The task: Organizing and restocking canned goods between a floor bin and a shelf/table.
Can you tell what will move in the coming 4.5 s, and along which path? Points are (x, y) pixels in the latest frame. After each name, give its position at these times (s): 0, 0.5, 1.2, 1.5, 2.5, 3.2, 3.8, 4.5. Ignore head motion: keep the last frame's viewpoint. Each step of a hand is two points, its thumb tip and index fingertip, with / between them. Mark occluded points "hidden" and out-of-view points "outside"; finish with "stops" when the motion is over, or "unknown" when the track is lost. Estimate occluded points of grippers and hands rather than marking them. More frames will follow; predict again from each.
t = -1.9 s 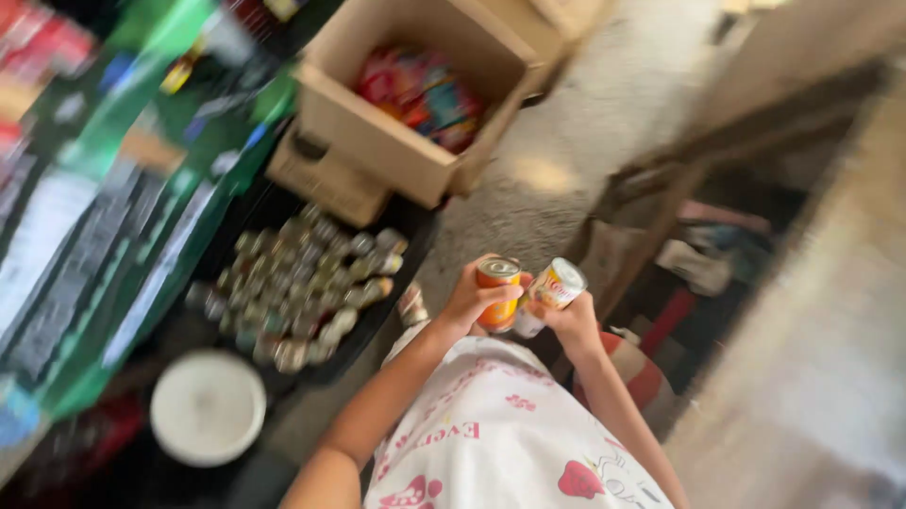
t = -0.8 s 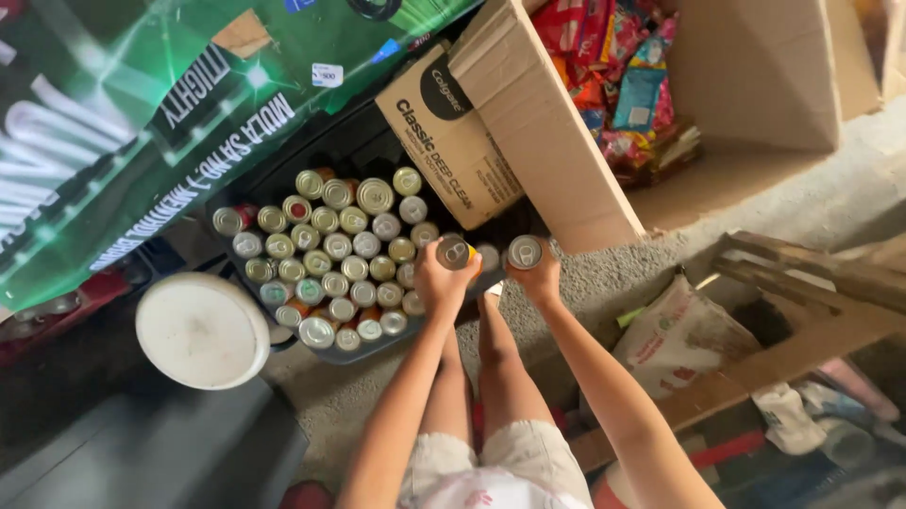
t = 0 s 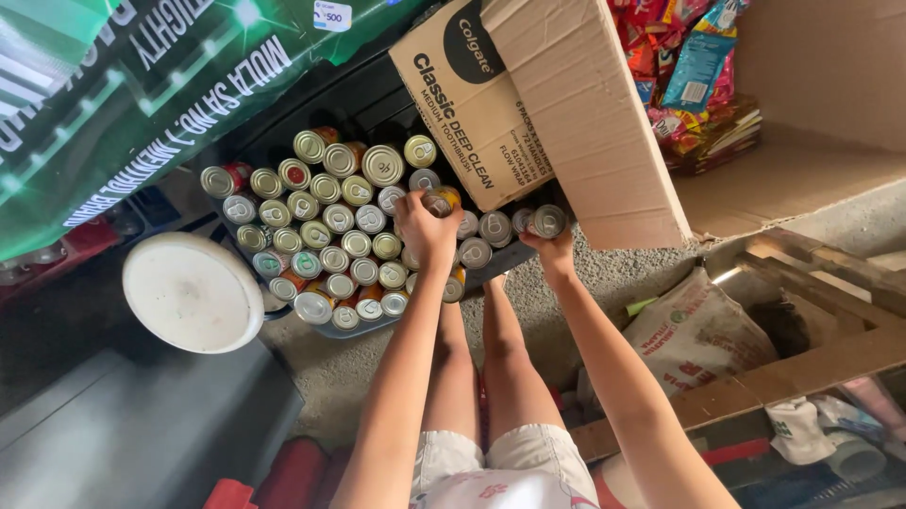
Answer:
orange and yellow can: (442, 202) (471, 176) (517, 199) stops
white and yellow can: (548, 222) (543, 218) (519, 223) (517, 219) hidden hidden hidden hidden
left hand: (458, 204)/(422, 189) (488, 184)/(453, 163) (456, 219)/(451, 205) (462, 255)/(458, 241) (505, 338)/(514, 316) outside outside outside
right hand: (521, 237)/(533, 217) (516, 233)/(538, 206) (509, 233)/(519, 200) (511, 236)/(528, 197) (600, 418)/(601, 410) outside outside outside

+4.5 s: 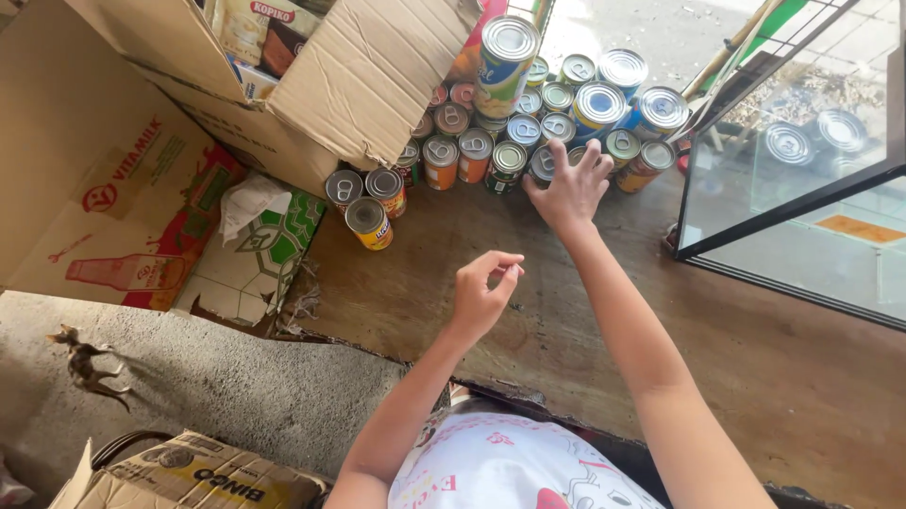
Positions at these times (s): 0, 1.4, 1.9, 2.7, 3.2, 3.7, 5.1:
small green can: (505, 165) (480, 184) (501, 351) outside outside outside outside
green and orange pull-tab can: (545, 165) (529, 195) (547, 399) outside outside outside outside
green and white can: (582, 160) (565, 201) outside outside outside outside outside
left hand: (513, 267)/(519, 258) (490, 218)/(481, 179) (539, 427)/(509, 404) outside outside outside outside
right hand: (528, 182)/(553, 144) (516, 227)/(538, 174) (565, 425)/(531, 378) outside outside outside outside

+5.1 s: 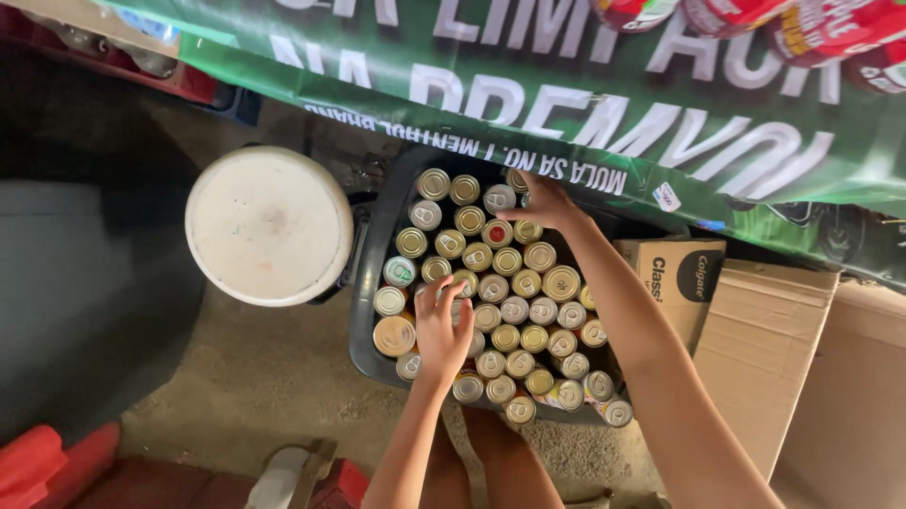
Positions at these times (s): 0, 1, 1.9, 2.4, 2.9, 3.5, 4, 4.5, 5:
green and orange pull-tab can: (500, 199) (511, 251) stops
green and white can: (520, 180) (537, 224) stops
Colgate cardboard box: (674, 290) (636, 253) (624, 220) (484, 256) (635, 278) (719, 281) (839, 343) outside outside
open cardboard box of snack packets: (800, 396) (800, 396) (800, 396) (641, 164) (696, 179) (660, 193) stops
left hand: (466, 301)/(462, 283) (532, 345)/(525, 329) (569, 307)/(592, 221) (497, 344)/(440, 284) (623, 354)/(579, 290) (734, 326)/(695, 295) (889, 409)/(847, 384) outside outside
right hand: (499, 223)/(506, 164) (595, 237)/(659, 190) (568, 299)/(580, 262) (537, 319)/(561, 286) (677, 305)/(715, 277) outside (702, 476)/(688, 462) (861, 466)/(840, 447) outside

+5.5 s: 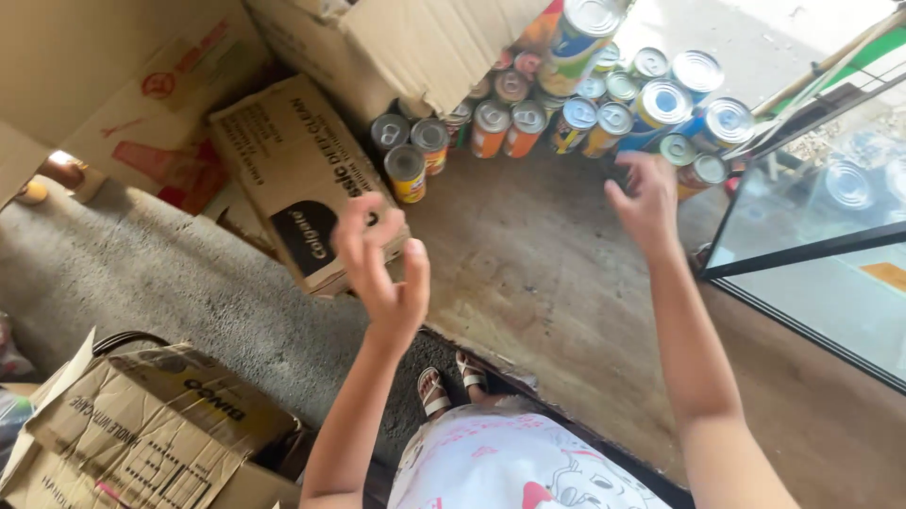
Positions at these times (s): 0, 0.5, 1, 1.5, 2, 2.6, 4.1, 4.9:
tall blue and green can: (580, 40) (580, 40) (613, 33) (598, 283) outside outside outside outside
large blue and yellow can: (654, 113) (684, 92) (675, 131) (653, 237) outside outside outside outside
left hand: (409, 241)/(390, 213) (631, 118)/(642, 101) (645, 48)/outside (629, 310)/(607, 258) outside outside outside outside
right hand: (605, 188)/(624, 158) (641, 137)/(665, 70) (656, 177)/(653, 139) (656, 271)/(649, 238) outside outside outside outside

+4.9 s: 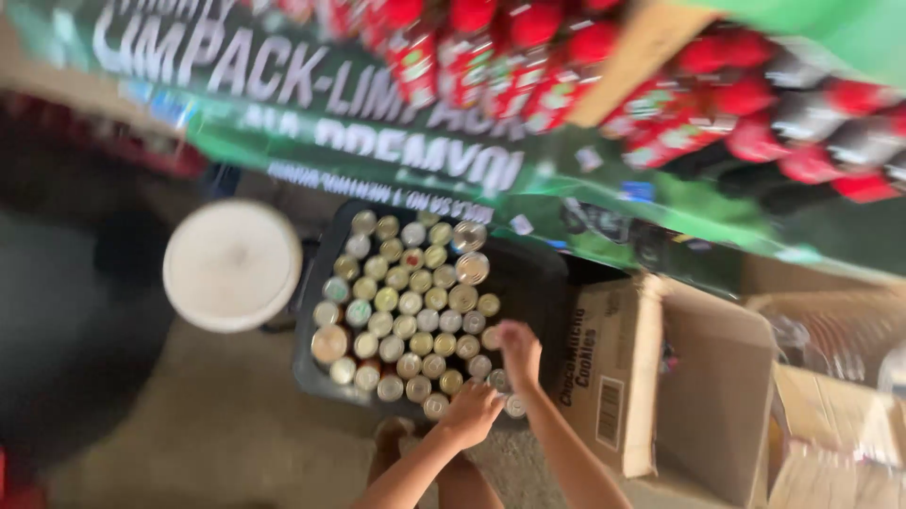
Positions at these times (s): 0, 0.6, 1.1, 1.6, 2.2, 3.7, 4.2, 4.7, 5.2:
left hand: (488, 414)/(494, 403) (511, 485)/(517, 468) outside outside outside outside outside outside outside
right hand: (504, 335)/(502, 328) outside/(601, 501) outside outside outside outside outside outside outside

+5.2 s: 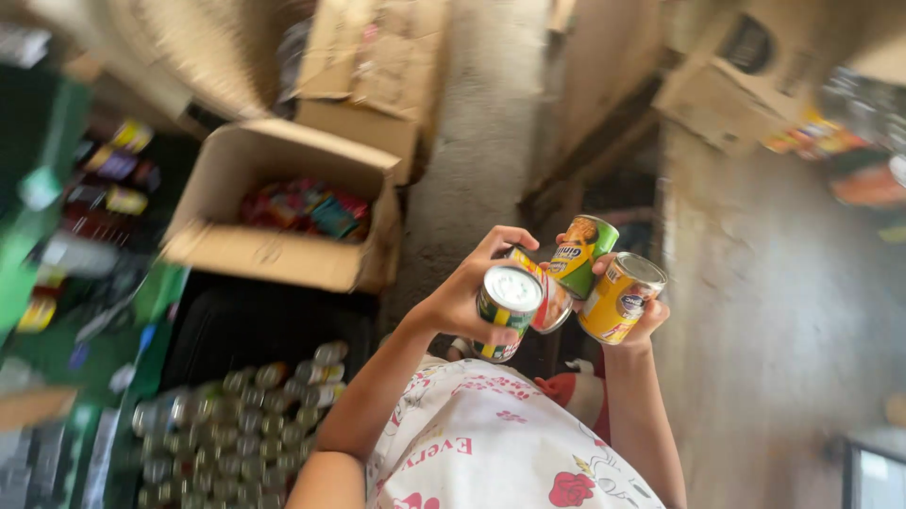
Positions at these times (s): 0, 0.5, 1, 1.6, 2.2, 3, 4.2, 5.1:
dark green can with yellow stripe: (505, 311) (137, 481) outside (147, 501) (162, 400) (163, 400) (193, 377) hidden
yellow-orange can: (620, 298) (308, 357) (221, 488) (196, 457) (172, 387) (164, 372) (218, 359) hidden
light green can: (582, 254) (299, 342) (231, 480) (211, 450) (188, 346) (180, 334) (198, 343) hidden
orange-red can: (542, 294) (228, 434) outside (151, 456) (150, 390) (153, 354) (175, 356) hidden
left hand: (511, 342)/(530, 292) (166, 495)/(195, 405) outside (144, 493)/(166, 461) (183, 408)/(154, 386) (159, 379)/(143, 356) (233, 419)/(221, 412) (270, 430)/(269, 421)
right hand: (656, 306)/(598, 271) (336, 327)/(296, 333) (243, 449)/(231, 466) (211, 444)/(210, 445) (191, 402)/(189, 378) (177, 386)/(174, 357) (304, 355)/(304, 341) (401, 390)/(422, 370)

